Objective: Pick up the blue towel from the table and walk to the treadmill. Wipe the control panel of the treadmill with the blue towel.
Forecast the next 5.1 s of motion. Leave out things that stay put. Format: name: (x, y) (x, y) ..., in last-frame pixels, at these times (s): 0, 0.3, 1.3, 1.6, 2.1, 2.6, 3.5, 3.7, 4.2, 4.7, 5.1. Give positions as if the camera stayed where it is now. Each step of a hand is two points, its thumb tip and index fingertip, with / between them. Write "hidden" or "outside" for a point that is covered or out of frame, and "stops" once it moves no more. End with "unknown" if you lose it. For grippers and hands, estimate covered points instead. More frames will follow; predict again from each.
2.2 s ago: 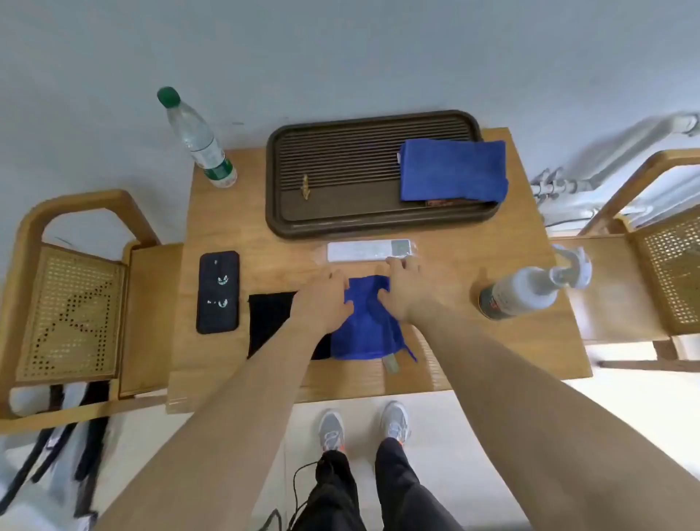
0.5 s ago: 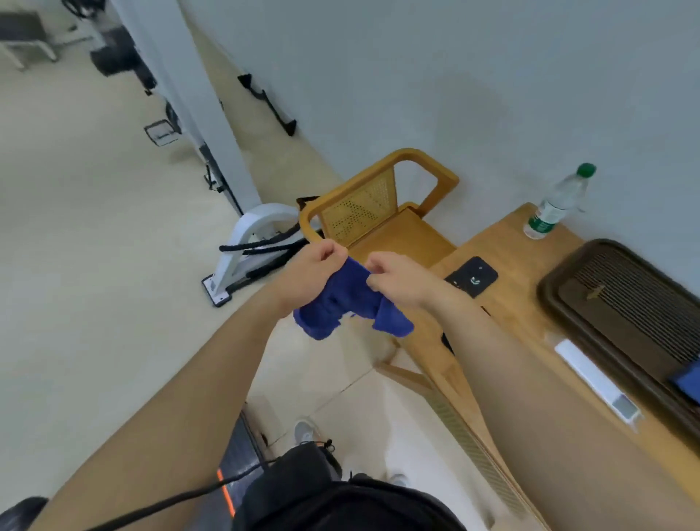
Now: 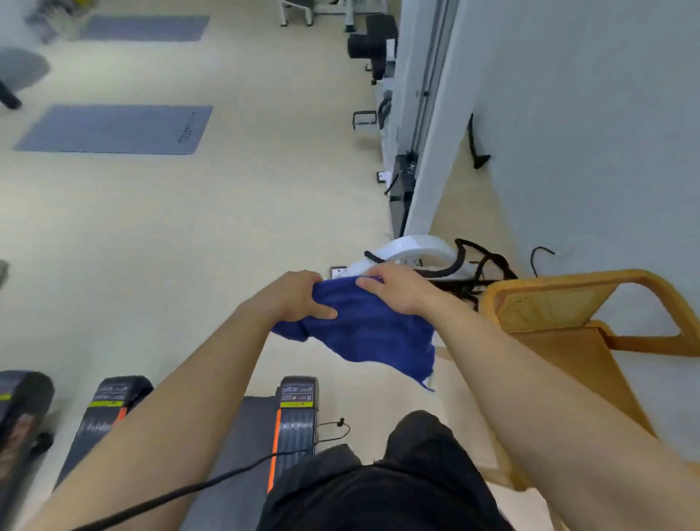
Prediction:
small blue towel with tag: (366, 323) (259, 255) outside outside hidden hidden hidden hidden hidden hidden hidden
left hand: (334, 314)/(322, 302) (250, 262)/(243, 258) outside outside unknown
right hand: (358, 277)/(376, 298) (285, 254)/(284, 241) outside outside unknown

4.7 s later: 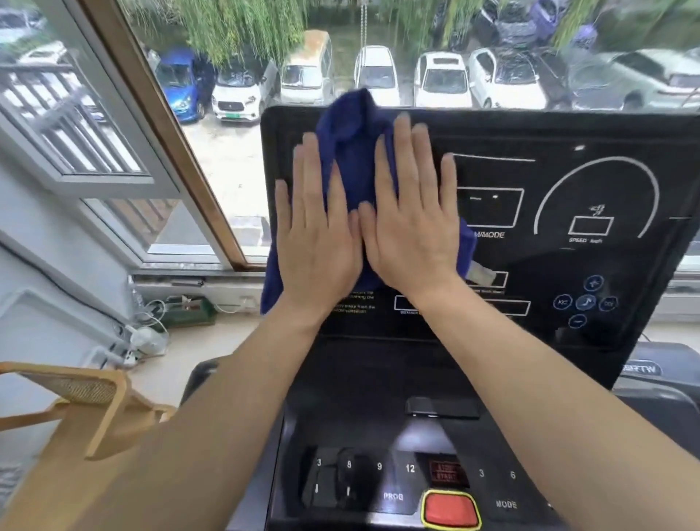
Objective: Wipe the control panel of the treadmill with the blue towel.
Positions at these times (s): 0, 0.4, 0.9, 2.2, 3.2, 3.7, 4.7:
small blue towel with tag: (359, 186) (352, 157) (368, 281) (422, 286) (557, 186) (563, 188) (580, 284)
left hand: (348, 204)/(323, 158) (338, 177)/(305, 125) (360, 285)/(343, 238) (392, 282)/(386, 246) (551, 189)/(568, 126) (547, 204)/(564, 145) (566, 292)/(606, 243)
right hand: (372, 199)/(393, 139) (360, 177)/(387, 108) (371, 287)/(371, 236) (453, 279)/(459, 248) (550, 209)/(606, 151) (568, 214)/(618, 152) (571, 299)/(626, 254)

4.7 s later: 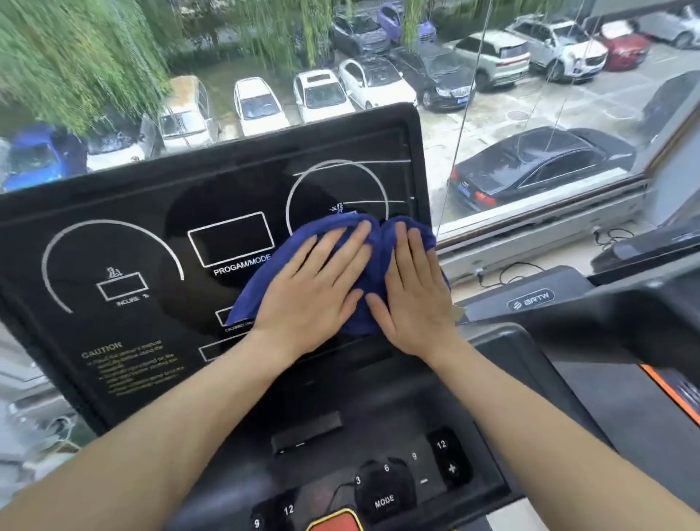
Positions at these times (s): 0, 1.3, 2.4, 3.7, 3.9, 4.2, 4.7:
small blue towel with tag: (366, 274) (250, 420) (220, 431) (237, 319) (269, 359) (367, 260) (322, 190)
left hand: (356, 286)/(362, 234) (221, 429)/(231, 409) (185, 443)/(202, 424) (242, 333)/(203, 289) (267, 375)/(239, 328) (361, 268)/(349, 216) (307, 204)/(299, 145)
right hand: (372, 288)/(395, 235) (272, 405)/(265, 398) (237, 407)/(236, 400) (256, 308)/(252, 255) (288, 356)/(273, 310) (377, 265)/(403, 215) (332, 188)/(358, 129)

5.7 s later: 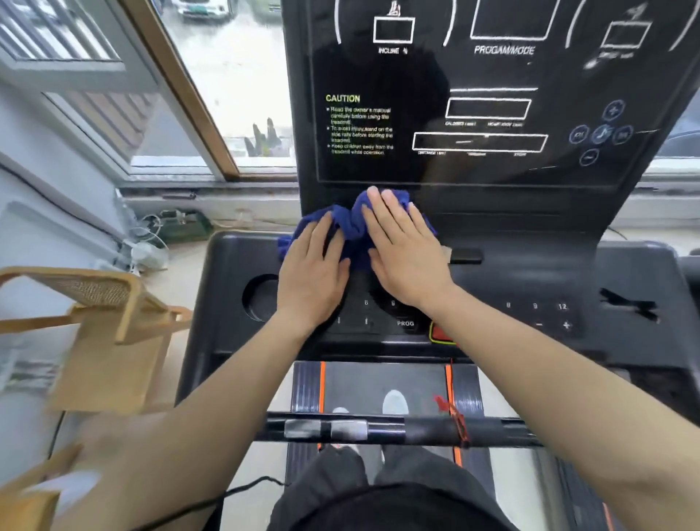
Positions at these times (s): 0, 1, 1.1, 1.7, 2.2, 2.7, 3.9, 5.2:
small blue towel with tag: (352, 232) (350, 316) (352, 310) (396, 318) (451, 317) (542, 343) (565, 335) (491, 284)
left hand: (343, 257)/(337, 226) (348, 337)/(343, 296) (351, 316)/(341, 278) (396, 313)/(382, 276) (448, 327)/(440, 293) (530, 358)/(535, 324) (563, 347)/(572, 311) (469, 261)/(475, 249)
right hand: (377, 245)/(371, 202) (363, 348)/(367, 308) (363, 327)/(364, 288) (410, 324)/(411, 284) (465, 315)/(474, 282) (558, 352)/(567, 319) (574, 346)/(597, 313) (516, 267)/(514, 262)

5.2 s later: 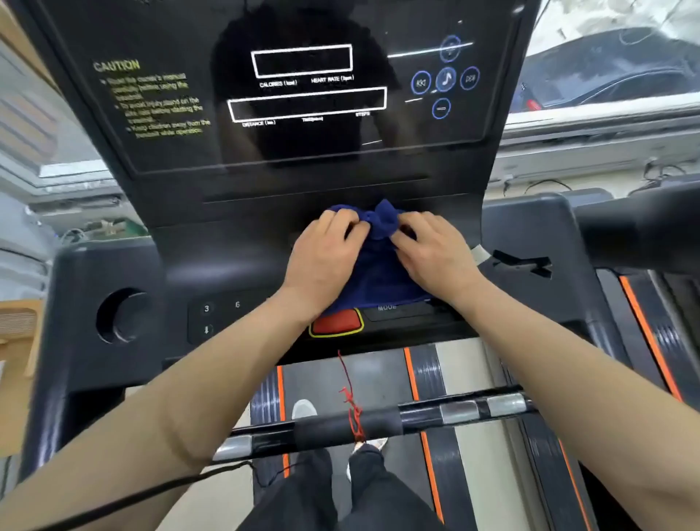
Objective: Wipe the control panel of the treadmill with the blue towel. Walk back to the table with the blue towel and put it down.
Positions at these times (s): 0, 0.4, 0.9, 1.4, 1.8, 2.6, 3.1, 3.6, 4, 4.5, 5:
small blue towel with tag: (377, 263) (429, 304) (243, 322) (413, 306) (369, 325) (315, 379) (341, 400) outside outside outside hidden
left hand: (349, 242)/(353, 227) (403, 299)/(402, 288) (186, 334)/(187, 321) (386, 285)/(389, 268) (346, 331)/(350, 315) (309, 355)/(298, 345) (262, 384)/(263, 386) outside outside unknown
right hand: (402, 241)/(401, 236) (427, 314)/(437, 294) (211, 350)/(224, 308) (426, 310)/(442, 274) (375, 352)/(372, 329) (340, 390)/(343, 343) (375, 367)/(404, 385) outside outside outside unknown

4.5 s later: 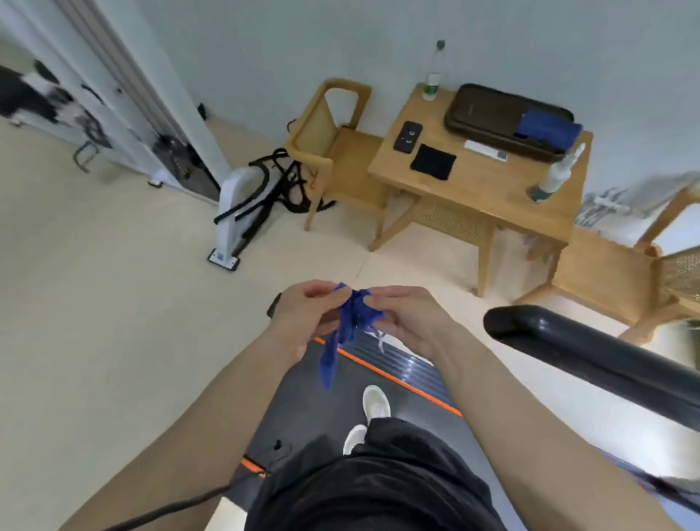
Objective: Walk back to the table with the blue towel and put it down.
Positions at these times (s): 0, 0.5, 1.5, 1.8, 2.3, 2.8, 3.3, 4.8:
small blue towel with tag: (350, 320) (237, 283) (102, 227) (146, 198) (211, 159) (274, 140) (364, 140) (476, 168)
left hand: (346, 296)/(346, 296) (235, 269)/(232, 273) (86, 203)/(88, 202) (139, 183)/(138, 184) (206, 147)/(206, 147) (285, 122)/(285, 123) (382, 121)/(383, 126) (457, 173)/(457, 174)
right hand: (369, 308)/(363, 302) (240, 267)/(233, 263) (136, 218)/(145, 226) (173, 202)/(179, 204) (232, 162)/(232, 160) (285, 155)/(285, 153) (368, 155)/(370, 155) (486, 189)/(486, 191)

